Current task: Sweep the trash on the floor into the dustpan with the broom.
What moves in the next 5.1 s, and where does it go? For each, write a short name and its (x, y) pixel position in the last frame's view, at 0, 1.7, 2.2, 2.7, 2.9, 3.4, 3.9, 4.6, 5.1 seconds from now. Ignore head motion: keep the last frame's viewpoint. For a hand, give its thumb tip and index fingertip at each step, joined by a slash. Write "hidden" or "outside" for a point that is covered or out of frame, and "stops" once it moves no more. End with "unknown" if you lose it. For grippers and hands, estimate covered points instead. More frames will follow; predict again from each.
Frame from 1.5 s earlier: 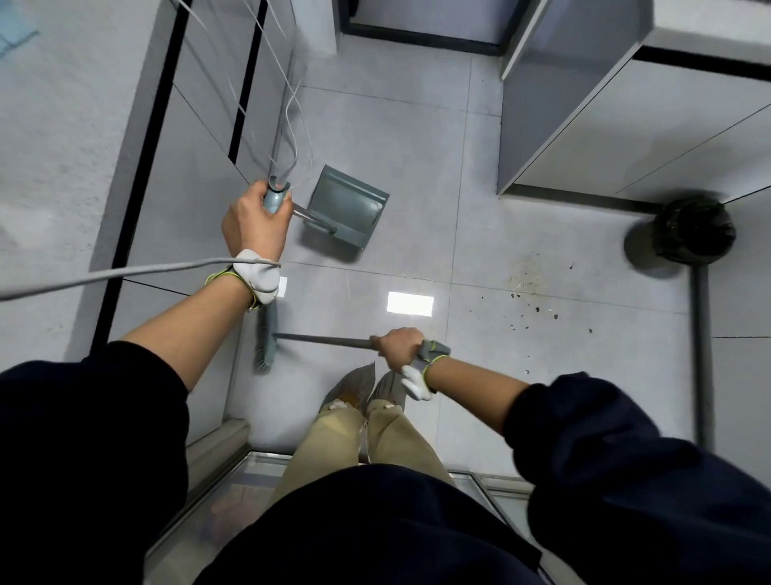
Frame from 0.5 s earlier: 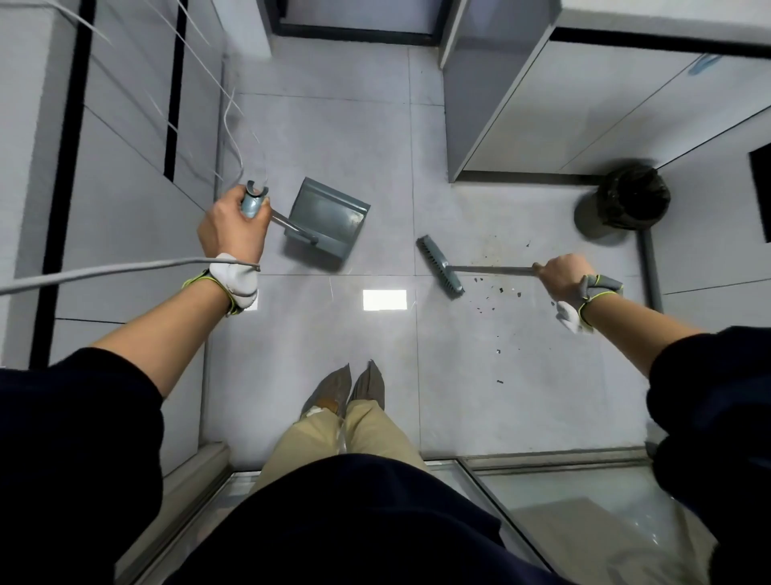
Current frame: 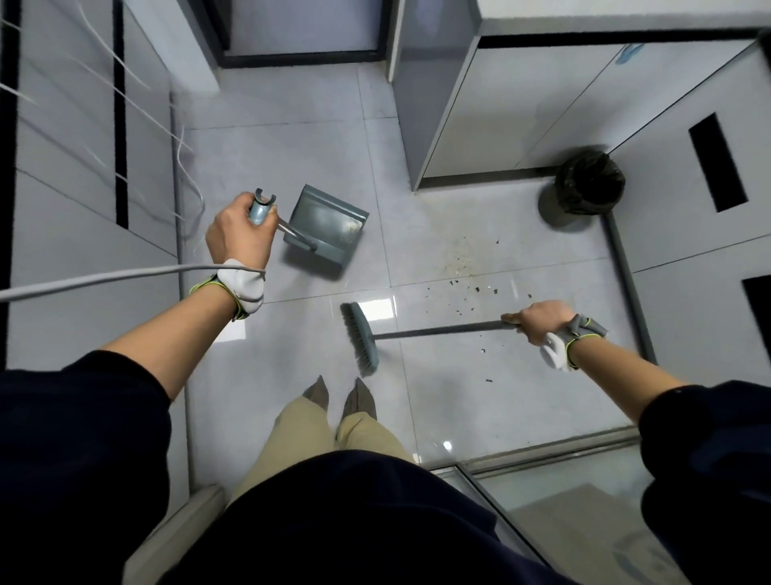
grey-blue long-handled broom: (361, 337) (461, 248) (359, 346) (181, 413) (186, 419) (239, 435) (306, 433) (304, 417) (420, 379)
grey-blue long-handled dustpan: (326, 226) (427, 152) (399, 190) (336, 312) (325, 346) (352, 344) (388, 333) (405, 340) (419, 309)
left hand: (273, 201)/(264, 206) (458, 118)/(450, 111) (431, 176)/(433, 168) (384, 279)/(389, 271) (375, 304)/(379, 296) (393, 305)/(396, 298) (422, 303)/(427, 299) (439, 290)/(440, 281) (449, 265)/(451, 260)
right hand: (532, 329)/(506, 317) (408, 322)/(406, 326) (248, 344)/(249, 346) (169, 403)/(166, 404) (143, 427)/(144, 427) (239, 402)/(244, 400) (247, 447)/(246, 446) (324, 414)/(329, 425) (367, 405)/(367, 406)

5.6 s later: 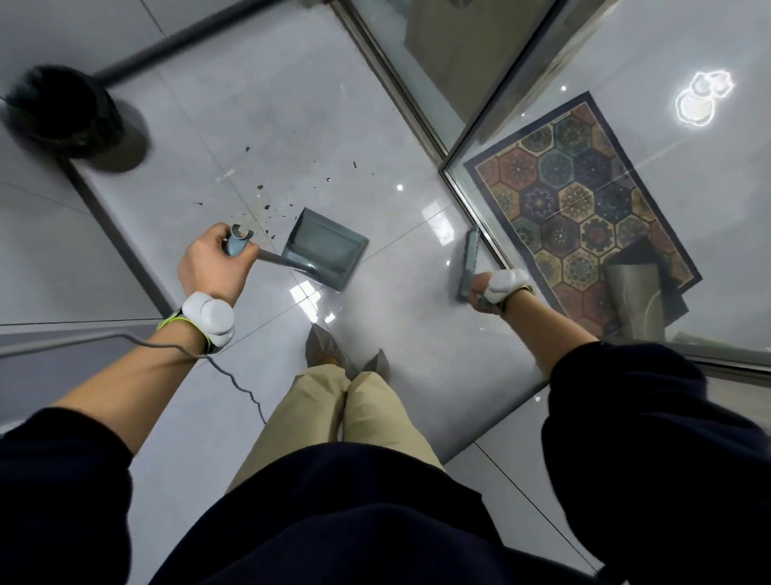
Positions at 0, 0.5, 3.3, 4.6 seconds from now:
grey-blue long-handled broom: (469, 264) (334, 223) hidden hidden
grey-blue long-handled dustpan: (325, 248) (235, 249) (232, 108) (174, 79)
left hand: (246, 243)/(237, 248) (148, 250)/(142, 253) (153, 136)/(151, 155) (99, 110)/(101, 130)
right hand: (443, 290)/(453, 288) (353, 244)/(360, 239) unknown

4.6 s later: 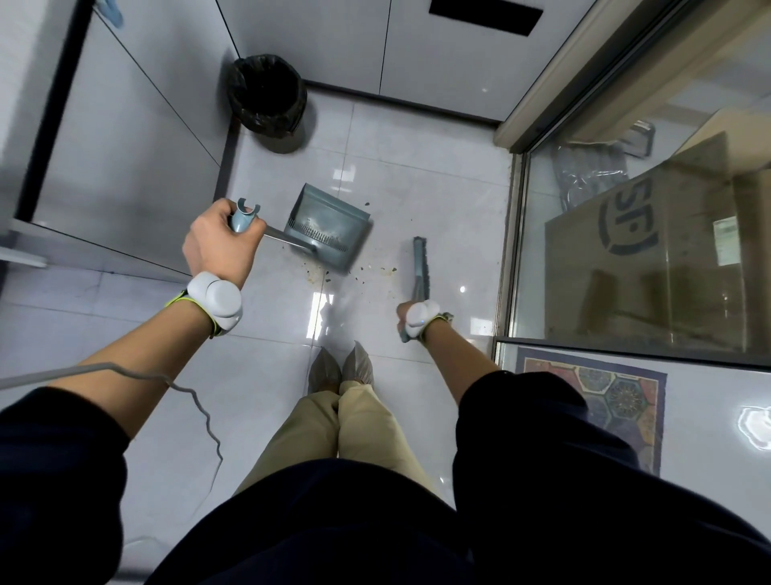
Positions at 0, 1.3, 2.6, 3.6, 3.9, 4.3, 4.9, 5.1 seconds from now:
grey-blue long-handled broom: hidden (541, 228) (561, 101) (519, 76) (484, 88) (456, 97) (456, 105) (438, 134)
grey-blue long-handled dustpan: (326, 227) (481, 150) (489, 87) (436, 69) (432, 82) (420, 82) (393, 114) (381, 139)
left hand: (254, 219)/(244, 229) (428, 120)/(416, 130) (440, 80)/(431, 95) (396, 76)/(388, 90) (388, 87)/(381, 100) (373, 87)/(368, 102) (355, 128)/(350, 141) (335, 156)/(331, 168)

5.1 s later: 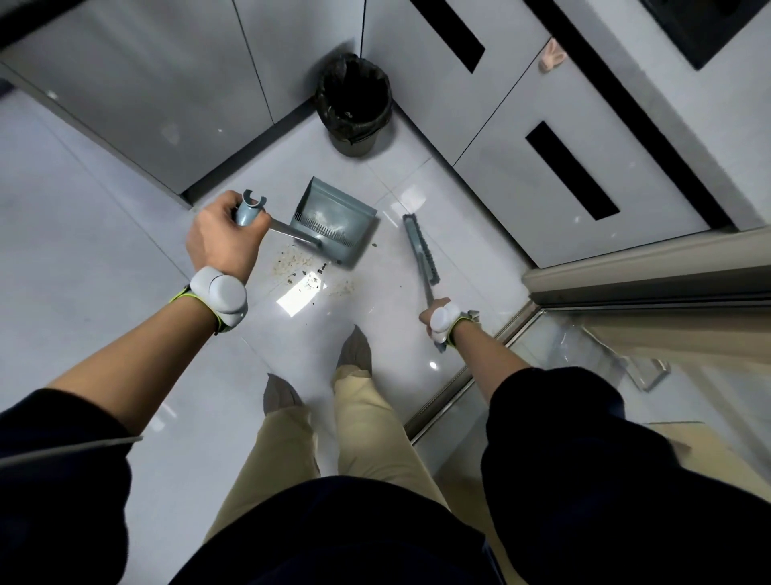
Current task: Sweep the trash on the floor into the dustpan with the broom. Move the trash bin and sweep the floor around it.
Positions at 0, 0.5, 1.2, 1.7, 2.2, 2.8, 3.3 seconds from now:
grey-blue long-handled broom: (420, 250) (360, 271) (291, 298) (218, 284) (56, 286) (53, 278) (149, 262)
grey-blue long-handled dustpan: (334, 222) (283, 252) (227, 281) (169, 298) (167, 325) (165, 325) (165, 312)
left hand: (260, 208)/(253, 214) (132, 274)/(127, 277) outside outside outside outside outside
right hand: (427, 323)/(427, 318) (429, 303)/(426, 306) (312, 333)/(305, 330) (299, 299)/(292, 301) (172, 285)/(163, 289) (178, 288)/(170, 270) (253, 259)/(258, 254)

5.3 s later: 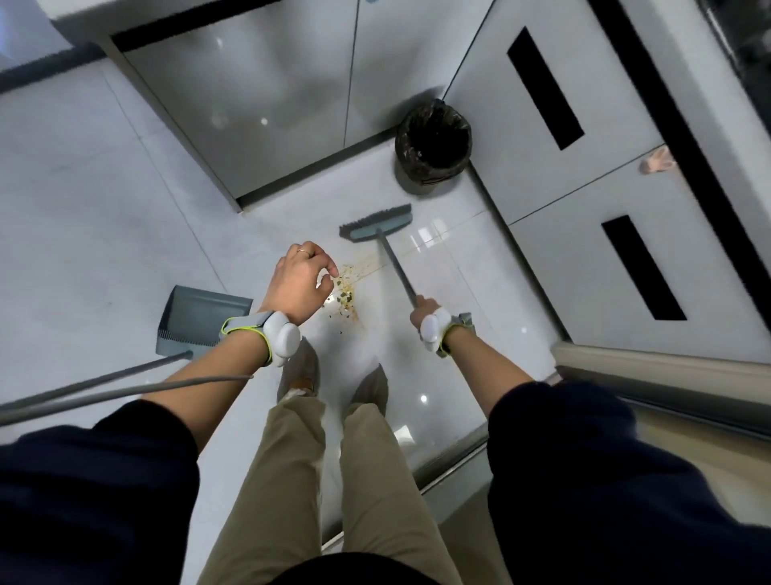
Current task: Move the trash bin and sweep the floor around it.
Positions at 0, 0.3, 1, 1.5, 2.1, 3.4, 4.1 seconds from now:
grey-blue long-handled broom: (377, 224) (373, 270) (395, 265) (468, 246) (505, 179) (476, 181) (477, 178)
small trash bin with black liner: (432, 142) (432, 142) (432, 142) (432, 142) (432, 142) (420, 133) (390, 164)
left hand: (325, 274)/(334, 272) (339, 259)/(351, 260) (348, 270)/(359, 273) (400, 248)/(411, 251) (445, 183)/(454, 184) (412, 153)/(418, 160) (378, 183)/(370, 183)
right hand: (416, 319)/(424, 305) (438, 319)/(441, 318) (425, 358)/(426, 351) (507, 352)/(503, 344) (539, 266)/(546, 259) (505, 235)/(498, 238) (519, 241)/(523, 250)

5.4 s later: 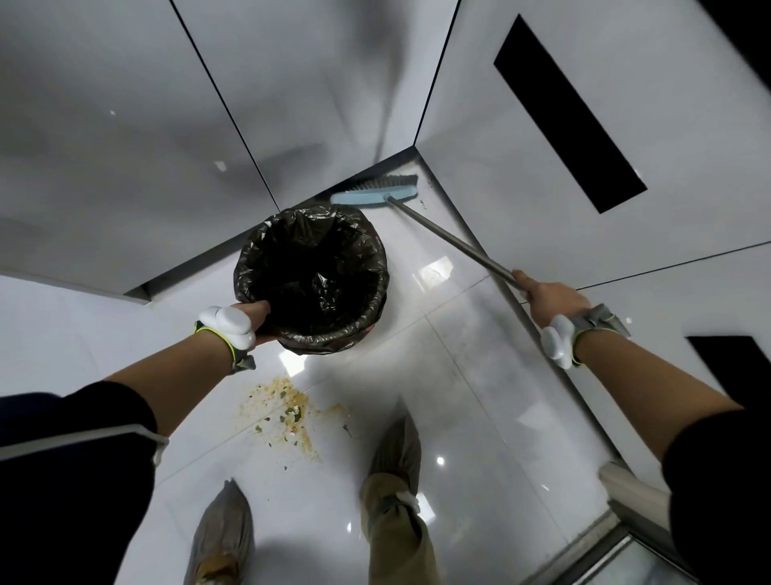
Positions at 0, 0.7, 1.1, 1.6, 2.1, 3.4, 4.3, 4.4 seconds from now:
grey-blue long-handled broom: (378, 193) (418, 227) (402, 199) (453, 253) (463, 271) (416, 395) (474, 499) (458, 523)
small trash bin with black liner: (312, 277) (322, 282) (319, 286) (348, 282) (368, 255) (361, 243) stops
left hand: (273, 311)/(271, 309) (279, 310)/(275, 308) (284, 318)/(277, 317) (320, 309)/(310, 310) (348, 286)/(347, 290) (336, 414)/(346, 421) (305, 528)/(312, 543) (309, 536)/(320, 543)
right hand: (525, 290)/(512, 266) (570, 344)/(554, 322) (515, 310)/(508, 287) (567, 416)/(563, 384) (565, 490)/(572, 451) outside outside outside

